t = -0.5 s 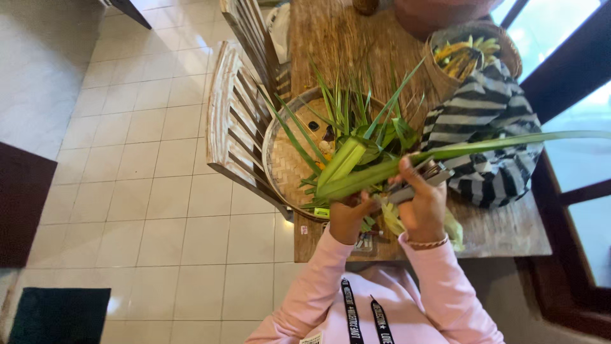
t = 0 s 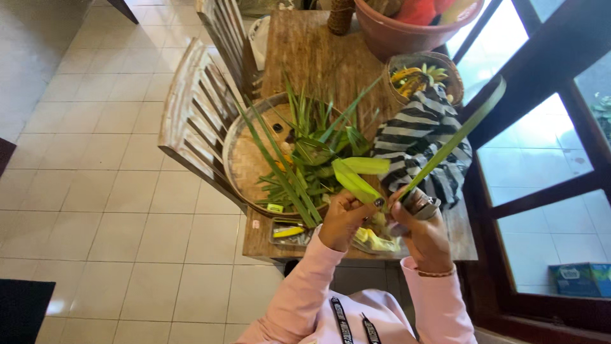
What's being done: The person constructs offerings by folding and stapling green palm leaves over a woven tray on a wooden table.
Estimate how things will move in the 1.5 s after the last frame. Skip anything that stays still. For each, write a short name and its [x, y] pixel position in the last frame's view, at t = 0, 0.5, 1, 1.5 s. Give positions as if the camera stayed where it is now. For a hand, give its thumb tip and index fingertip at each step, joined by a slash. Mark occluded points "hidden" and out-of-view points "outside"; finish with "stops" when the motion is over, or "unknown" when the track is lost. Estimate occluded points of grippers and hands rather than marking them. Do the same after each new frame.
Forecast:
folded green palm leaf: [368, 180] [405, 218] [386, 236] [336, 222]
gray metal stapler: [417, 207] [445, 246] [417, 256] [391, 265]
left hand: [374, 200]/[371, 197] [402, 257]/[403, 231] [375, 281]/[377, 254] [346, 265]/[325, 231]
right hand: [398, 202]/[397, 196] [421, 246]/[416, 239] [394, 289]/[382, 260] [403, 254]/[383, 249]

